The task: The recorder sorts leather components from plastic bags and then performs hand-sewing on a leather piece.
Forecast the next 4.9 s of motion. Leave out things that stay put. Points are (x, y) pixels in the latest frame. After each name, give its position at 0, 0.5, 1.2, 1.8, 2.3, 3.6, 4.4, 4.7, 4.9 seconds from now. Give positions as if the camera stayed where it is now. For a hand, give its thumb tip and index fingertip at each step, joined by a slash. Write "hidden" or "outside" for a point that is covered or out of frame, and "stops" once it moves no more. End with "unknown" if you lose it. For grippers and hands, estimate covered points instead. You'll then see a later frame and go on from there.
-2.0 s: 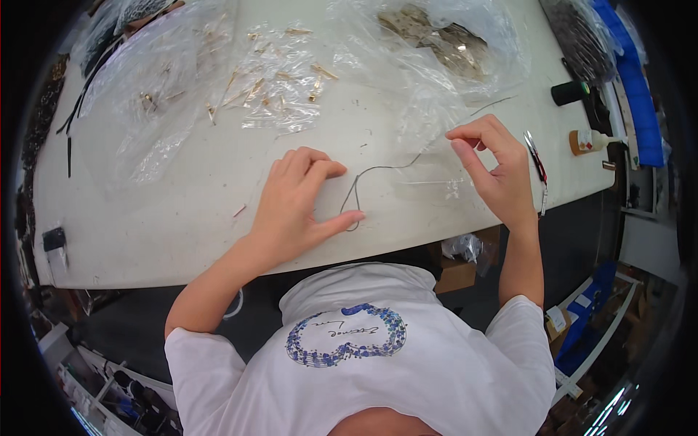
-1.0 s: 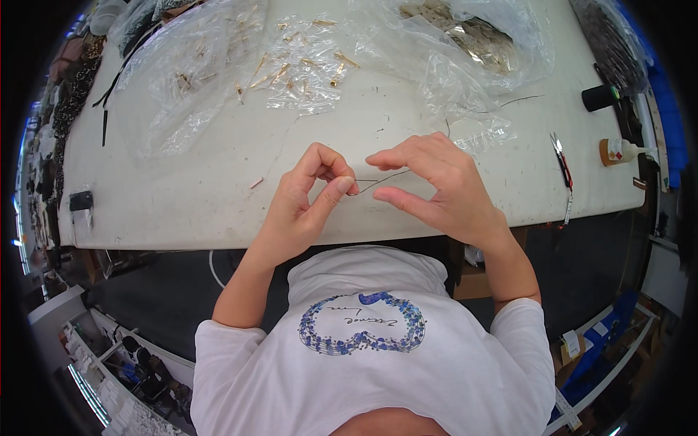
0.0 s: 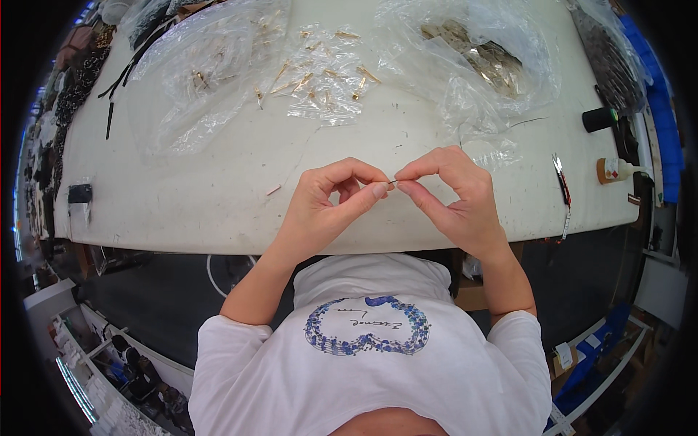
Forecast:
black thread with needle: (459, 138) (368, 146) (368, 118) (522, 196) (541, 168) (520, 152) stops
empty clear plastic bag: (487, 150) (487, 150) (487, 150) (487, 150) (406, 73) (152, 177) stops
left hand: (380, 190)/(384, 185) (248, 152)/(256, 149) (170, 170)/(176, 162) (388, 187)/(387, 184) (379, 58)/(372, 46) (190, 183)/(181, 173) (304, 117)/(305, 104) (332, 109)/(334, 94) (318, 96)/(316, 85)
right hand: (410, 189)/(407, 175) (493, 147)/(482, 152) (591, 112)/(583, 115) (679, 182)/(676, 175) (660, 110)/(651, 95) (425, 127)/(422, 121) (364, 111)/(371, 103) (362, 100)/(369, 92) (385, 78)/(388, 80)

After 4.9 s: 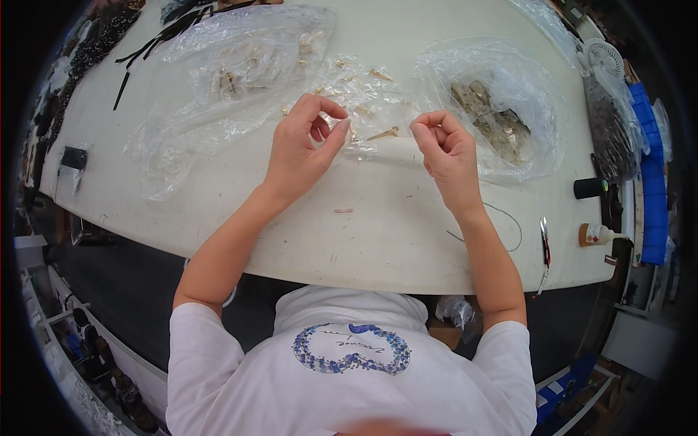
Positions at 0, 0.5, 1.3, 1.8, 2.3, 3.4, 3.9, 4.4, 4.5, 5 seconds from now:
black thread with needle: (513, 220) (516, 226) (512, 223) (509, 220) (509, 217) (499, 218) (521, 235) (524, 234) (524, 233) (522, 228)
small clear plastic packet: (382, 140) (377, 165) (396, 159) (399, 157) (401, 158) hidden (418, 160) (401, 157) (400, 154) (391, 160)
pointed gold metal ornament: (384, 134) (354, 177) hidden hidden hidden hidden (407, 164) (385, 157) (387, 152) (381, 155)
left hand: (347, 133)/(346, 122) (378, 174)/(393, 145) (390, 170)/(400, 144) (386, 172)/(403, 141) (392, 170)/(396, 157) (388, 170)/(385, 168) (400, 166)/(414, 152) (395, 164)/(404, 156) (392, 163)/(399, 156) (382, 160)/(386, 161)
right hand: (413, 131)/(414, 133) (395, 172)/(392, 168) (404, 158)/(399, 162) (404, 155)/(404, 164) (404, 160)/(404, 167) (402, 159)/(406, 164) (428, 163)/(429, 168) (424, 167)/(418, 161) (425, 165)/(413, 159) (415, 171)/(407, 161)

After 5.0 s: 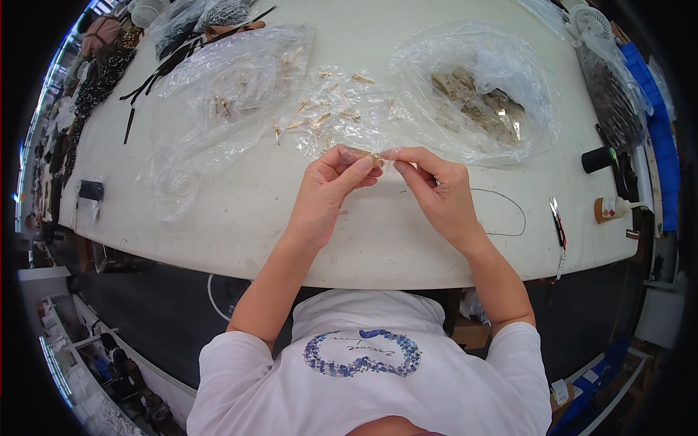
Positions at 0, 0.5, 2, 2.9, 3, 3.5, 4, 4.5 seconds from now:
small clear plastic packet: (378, 158) (370, 161) (299, 173) stops
pointed gold metal ornament: (365, 155) (371, 166) (369, 187) (384, 176) (382, 175) (330, 178) (301, 209) (348, 181)
small pale pink strip: (401, 191) (401, 191) (401, 191) hidden hidden hidden (338, 210) (353, 166)
left hand: (366, 159)/(371, 159) (373, 171)/(372, 173) (370, 198)/(365, 194) (374, 195)/(383, 193) (372, 194)/(381, 193) (330, 203)/(334, 202) (305, 226)/(312, 223) (345, 204)/(351, 206)
right hand: (402, 165)/(392, 156) (391, 173)/(389, 160) (381, 196)/(379, 172) (400, 160)/(386, 162) (399, 160)/(386, 164) (377, 159)/(366, 156) (356, 209)/(354, 201) (371, 174)/(374, 166)

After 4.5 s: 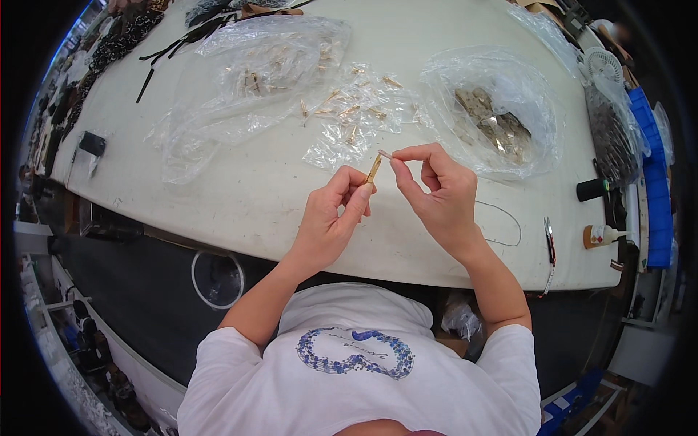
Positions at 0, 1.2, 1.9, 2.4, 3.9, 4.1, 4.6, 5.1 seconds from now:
pointed gold metal ornament: (374, 169) (384, 178) (392, 204) (387, 142) (414, 180) (414, 182) (417, 172) (412, 176)
small pale pink strip: (385, 154) (382, 191) (381, 214) (386, 158) (401, 190) (402, 191) (404, 179) (399, 180)
translucent triangular piece: hidden hidden (505, 155) (423, 165) (419, 165) stops
left hand: (368, 190)/(371, 193) (380, 191)/(378, 203) (377, 217)/(380, 215) (378, 162)/(393, 174) (403, 197)/(406, 200) (405, 198)/(408, 197) (408, 182)/(408, 174) (403, 183)/(399, 170)
right hand: (399, 165)/(404, 157) (396, 193)/(399, 186) (505, 157)/(512, 158) (442, 170)/(442, 164) (427, 167)/(425, 173) (425, 170)/(423, 174) (430, 165)/(426, 169) (424, 172)/(418, 175)

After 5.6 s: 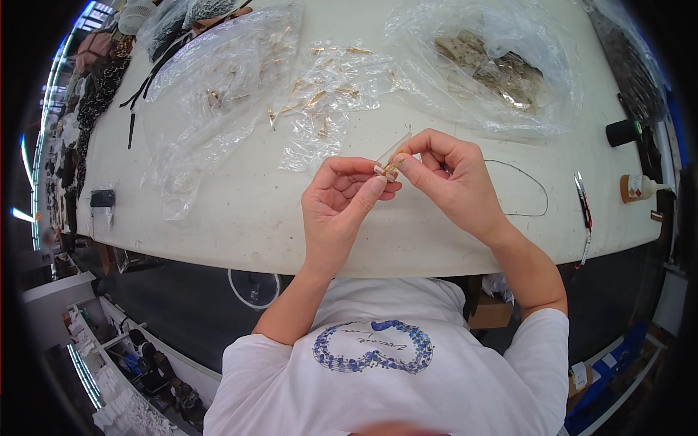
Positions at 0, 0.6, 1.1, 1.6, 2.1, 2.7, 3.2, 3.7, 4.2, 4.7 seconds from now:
black thread with needle: (539, 184) (533, 186) (533, 185) (529, 186) (524, 183) (527, 184) (528, 184) (529, 184) (528, 184) (502, 196)
pointed gold metal ornament: (390, 169) (388, 171) (364, 155) (362, 163) (368, 164) (368, 166) (367, 166) (373, 169) (382, 177) (374, 185)
small pale pink strip: (382, 171) (378, 174) (359, 167) (358, 175) (362, 176) (363, 178) (362, 178) (367, 181) (374, 182) (342, 171)
translucent triangular piece: (395, 149) (392, 156) (368, 143) (366, 149) (373, 150) (374, 153) (373, 154) (379, 157) (389, 165) (377, 178)
left hand: (378, 180)/(373, 166) (375, 182)/(370, 167) (346, 170)/(351, 159) (343, 178)/(349, 163) (348, 178)/(357, 166) (348, 179)/(356, 168) (348, 180)/(357, 169) (355, 181)/(362, 171) (368, 187)/(367, 175) (374, 190)/(372, 183)
right hand: (403, 163)/(400, 164) (400, 167)/(396, 166) (418, 152)/(396, 147) (394, 175)/(383, 166) (391, 178)/(382, 169) (391, 177)/(382, 170) (390, 178)/(381, 171) (391, 179)/(382, 172) (397, 172)/(385, 166) (384, 193)/(371, 192)

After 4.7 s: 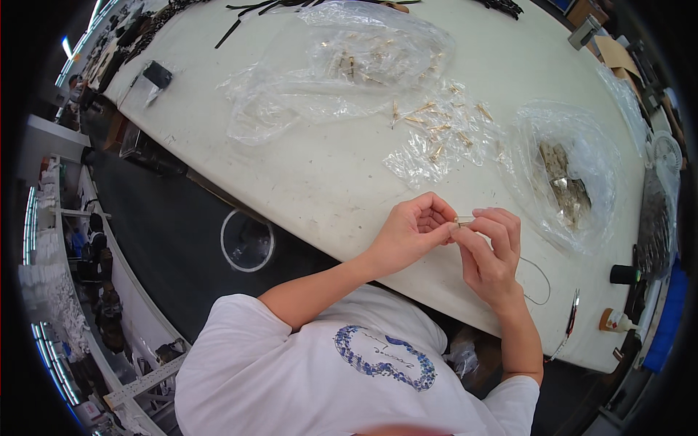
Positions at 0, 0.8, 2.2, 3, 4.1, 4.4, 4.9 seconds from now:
black thread with needle: (544, 276) (506, 226) (506, 242) (470, 237) (471, 262) stops
pointed gold metal ornament: (460, 223) (428, 152) (408, 133) (470, 207) stops
small pale pink strip: (448, 199) (419, 160) (402, 143) (463, 211) (459, 208) (459, 208) (455, 203)
translucent triangular piece: (466, 219) (434, 147) (412, 128) (479, 202) stops
left hand: (456, 227)/(454, 221) (412, 159)/(415, 154) (389, 143)/(399, 132) (457, 211)/(457, 199) (450, 205)/(454, 198) (451, 207)/(456, 199) (452, 212)/(451, 194)
right hand: (464, 234)/(462, 228) (631, 304)/(633, 289) (617, 364)/(623, 354) (477, 249)/(483, 242) (476, 236)/(478, 238) (472, 233)/(476, 235) (475, 225)/(479, 225)

